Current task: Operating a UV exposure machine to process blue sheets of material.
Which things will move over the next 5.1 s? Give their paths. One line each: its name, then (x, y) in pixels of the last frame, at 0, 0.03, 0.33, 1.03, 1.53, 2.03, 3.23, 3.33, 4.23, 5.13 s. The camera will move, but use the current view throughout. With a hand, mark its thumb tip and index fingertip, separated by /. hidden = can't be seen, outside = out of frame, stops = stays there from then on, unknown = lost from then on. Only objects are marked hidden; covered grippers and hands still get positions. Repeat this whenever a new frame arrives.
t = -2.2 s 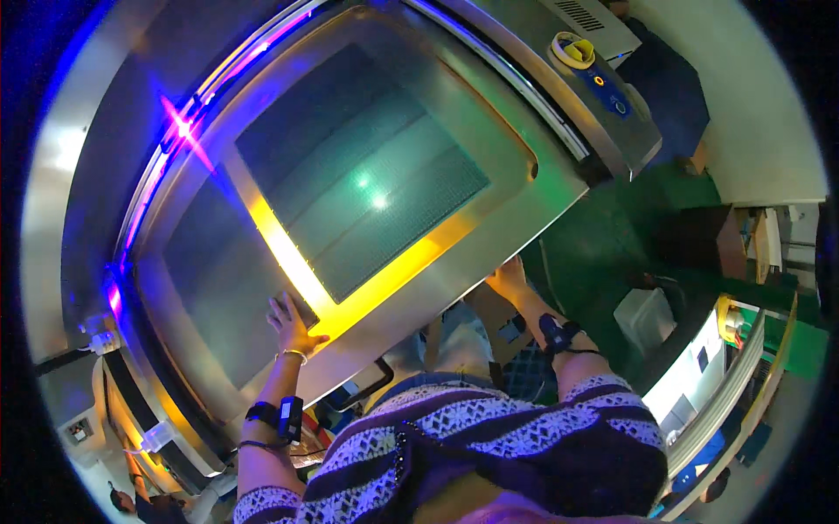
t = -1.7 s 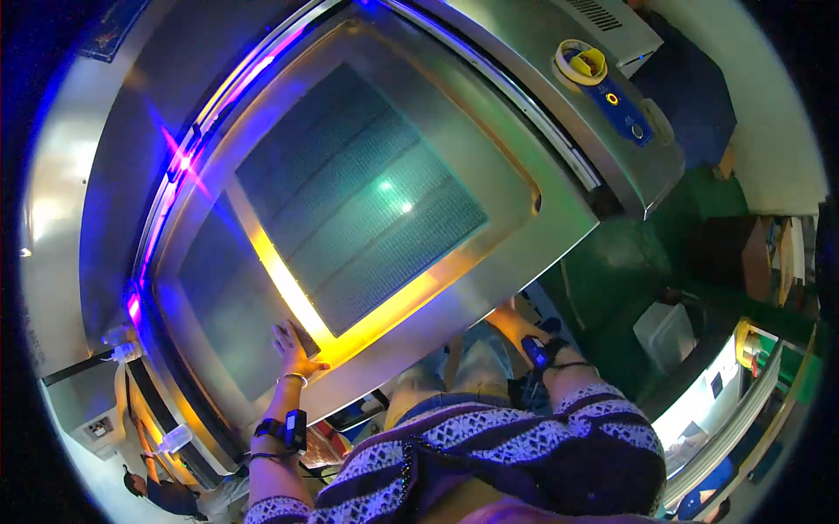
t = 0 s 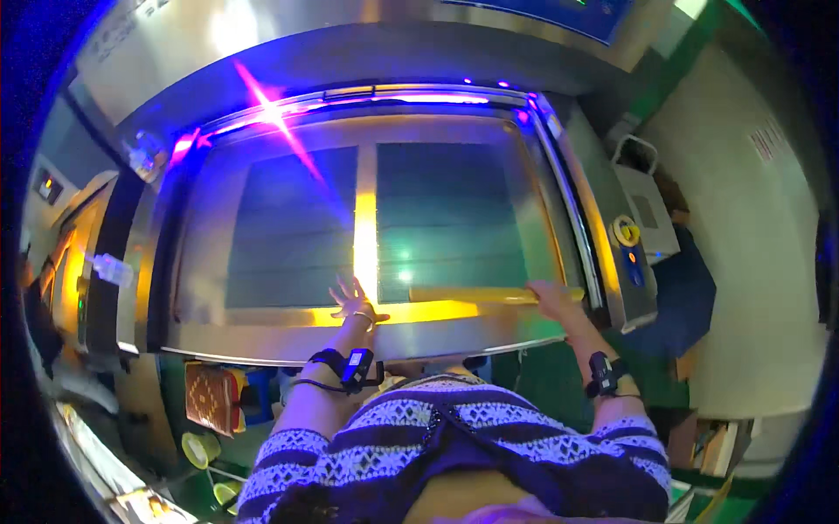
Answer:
yellow squeegee: (493, 295) (492, 297) (486, 303) (453, 313) (452, 313) (485, 312) (455, 137) (458, 160) (399, 179) (317, 171)
left hand: (391, 318)/(353, 277) (392, 320)/(353, 277) (376, 309)/(353, 284) (320, 315)/(311, 316) (318, 313)/(304, 309) (311, 316)/(300, 310) (302, 316)/(291, 303) (288, 314)/(276, 302) (250, 294)/(241, 281) (231, 235)/(224, 220)
right hand: (533, 304)/(529, 286) (528, 297)/(521, 280) (509, 312)/(496, 299) (493, 311)/(481, 294) (489, 308)/(480, 289) (502, 324)/(492, 299) (470, 143)/(463, 134) (477, 162)/(472, 157) (416, 181)/(409, 170) (330, 172)/(331, 166)

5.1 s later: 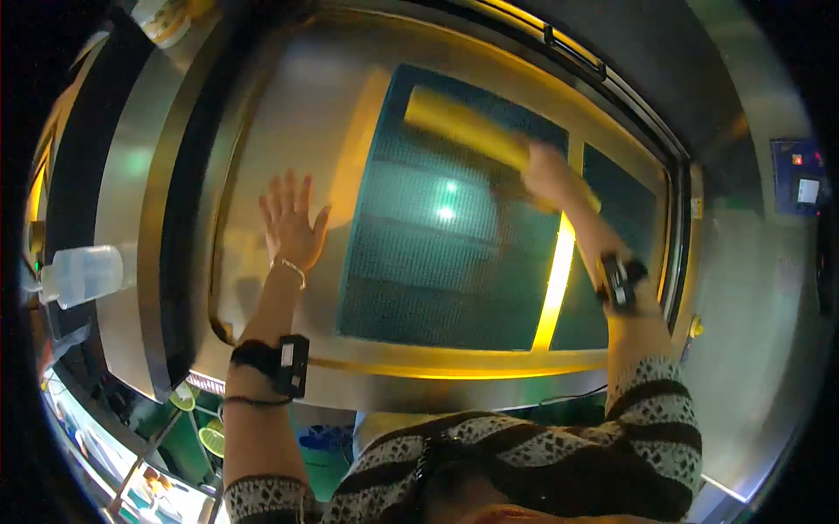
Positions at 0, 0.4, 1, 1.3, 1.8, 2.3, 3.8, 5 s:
yellow squeegee: (501, 143) (461, 346) (444, 127) (421, 286) (453, 326) (486, 318) (531, 250) (573, 277)
right hand: (529, 164)/(524, 149) (478, 338)/(461, 315) (488, 150)/(472, 125) (459, 323)/(435, 303) (613, 318)/(618, 299) (685, 324)/(691, 324) (560, 307)/(559, 291) (561, 341)/(559, 330)

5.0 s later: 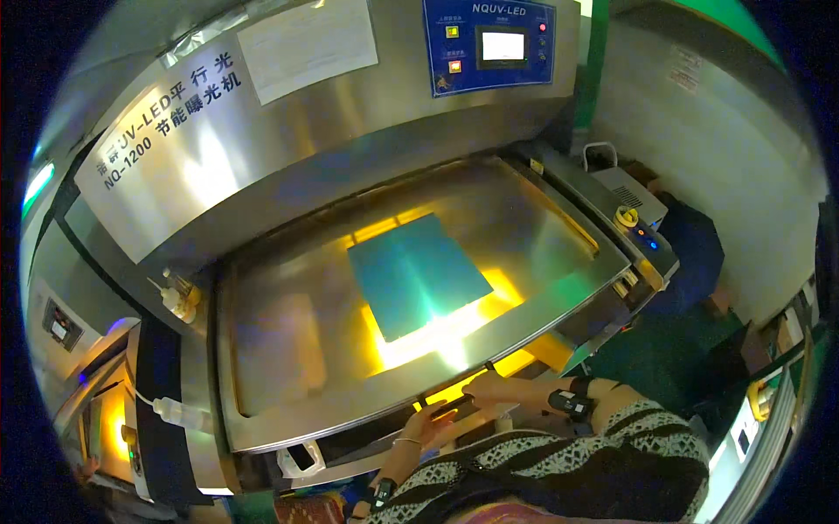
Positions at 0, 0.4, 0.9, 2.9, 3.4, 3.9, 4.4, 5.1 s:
steel-framed clear lid with black handle: (413, 288) (403, 289) (375, 185) (644, 190) stops
small plain blue sheet: (417, 275) (417, 275) (417, 275) outside outside hidden hidden hidden
large dark blue-green patterned sheet: hidden hidden hidden hidden hidden hidden (635, 354) (515, 335)
left hand: (437, 405)/(444, 402) (404, 419)/(420, 395) (316, 325)/(326, 315) (563, 374)/(563, 377) (592, 381)/(590, 385) (604, 387)/(600, 392) (477, 396)/(521, 402) (474, 420)/(457, 404)
right hand: (477, 401)/(475, 394) (476, 393)/(462, 386) (386, 177)/(390, 163) outside unknown

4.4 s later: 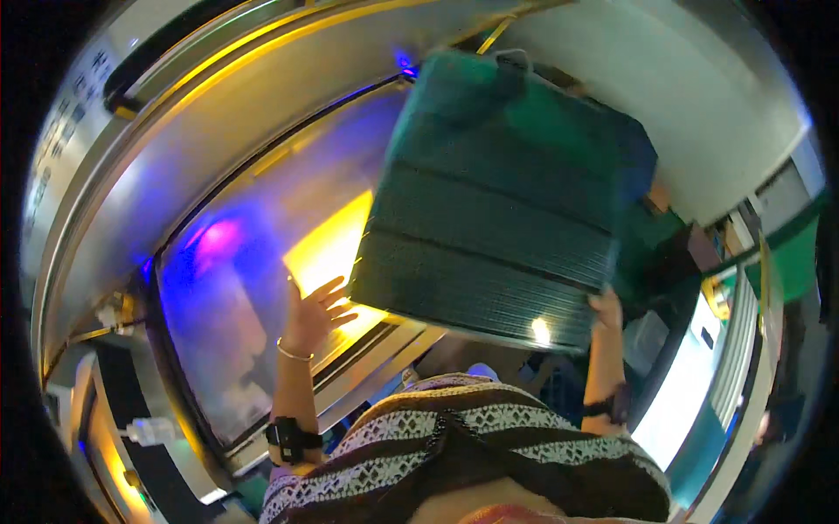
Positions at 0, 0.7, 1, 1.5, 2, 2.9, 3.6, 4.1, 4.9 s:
yellow squeegee: hidden hidden hidden hidden hidden hidden hidden (524, 294) (427, 241)
steel-framed clear lid with black handle: (216, 118) (216, 118) (250, 94) (330, 201) (340, 232) (317, 239) stops
large dark blue-green patterned sheet: (496, 210) (353, 215) (340, 213) stops
left hand: (287, 281)/(346, 279) (329, 316)/(307, 303) (376, 317)/(354, 296) (339, 451)/(368, 426) (361, 326)/(344, 318) (350, 350)/(326, 337) (354, 341)/(328, 329) (336, 336)/(318, 326) (331, 335)/(317, 328)
right hand: (591, 301)/(589, 269) outside outside (427, 325)/(424, 300) (446, 358)/(435, 355) (500, 276)/(502, 260) (487, 300)/(486, 283) (533, 302)/(529, 297) (499, 208)/(486, 199)

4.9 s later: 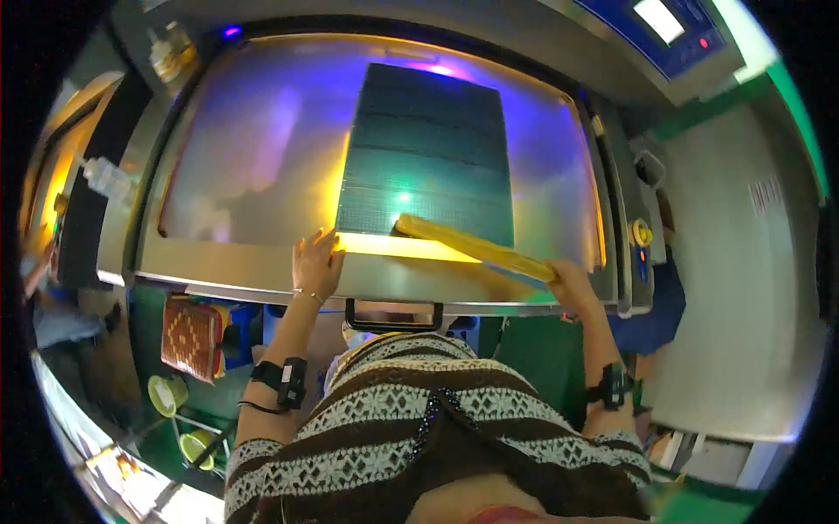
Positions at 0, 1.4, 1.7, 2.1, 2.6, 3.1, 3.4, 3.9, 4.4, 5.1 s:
yellow squeegee: (482, 250) (457, 241) (455, 244) (457, 246) (456, 246) (463, 267) (462, 280) (485, 126) (478, 219) (435, 74)
left hand: (341, 253)/(333, 237) (360, 254)/(343, 233) (359, 254)/(344, 233) (360, 254)/(346, 231) (359, 253)/(344, 231) (347, 257)/(335, 237) (309, 248)/(302, 236) (289, 252)/(282, 239) (292, 252)/(286, 241) (291, 253)/(285, 245)
right hand: (555, 276)/(552, 261) (508, 272)/(501, 252) (506, 273)/(498, 255) (506, 275)/(495, 256) (502, 275)/(493, 254) (497, 283)/(481, 258) (495, 293)/(484, 262) (509, 124)/(496, 108) (511, 198)/(498, 183) (455, 74)/(451, 65)

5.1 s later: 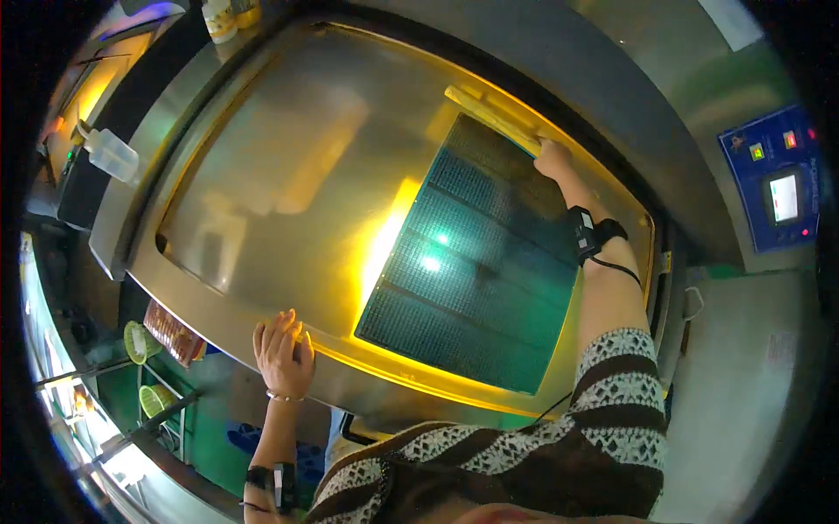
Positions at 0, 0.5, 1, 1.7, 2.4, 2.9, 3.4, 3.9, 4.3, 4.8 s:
yellow squeegee: (511, 131) (412, 316) (368, 330) (393, 337) (473, 299) (486, 303) (486, 303) (486, 303) (486, 303) hidden
steel-framed clear lid with black handle: hidden hidden hidden hidden hidden (402, 194) (402, 194) (487, 236) (496, 261) (546, 301)
left hand: (303, 338)/(297, 327) (391, 348)/(398, 310) (374, 362)/(375, 352) (398, 380)/(390, 351) (331, 383)/(320, 370) (303, 343)/(302, 342) (370, 291)/(369, 297) (403, 325)/(403, 331) (405, 367)/(408, 368) (454, 416)/(462, 392)
right hand: (540, 156)/(539, 141) (452, 364)/(442, 340) (626, 348)/(635, 351) (538, 349)/(527, 331) (497, 352)/(499, 340) (444, 334)/(446, 319) (426, 312)/(429, 307) (441, 358)/(444, 353) (446, 394)/(446, 386) (524, 426)/(523, 412)

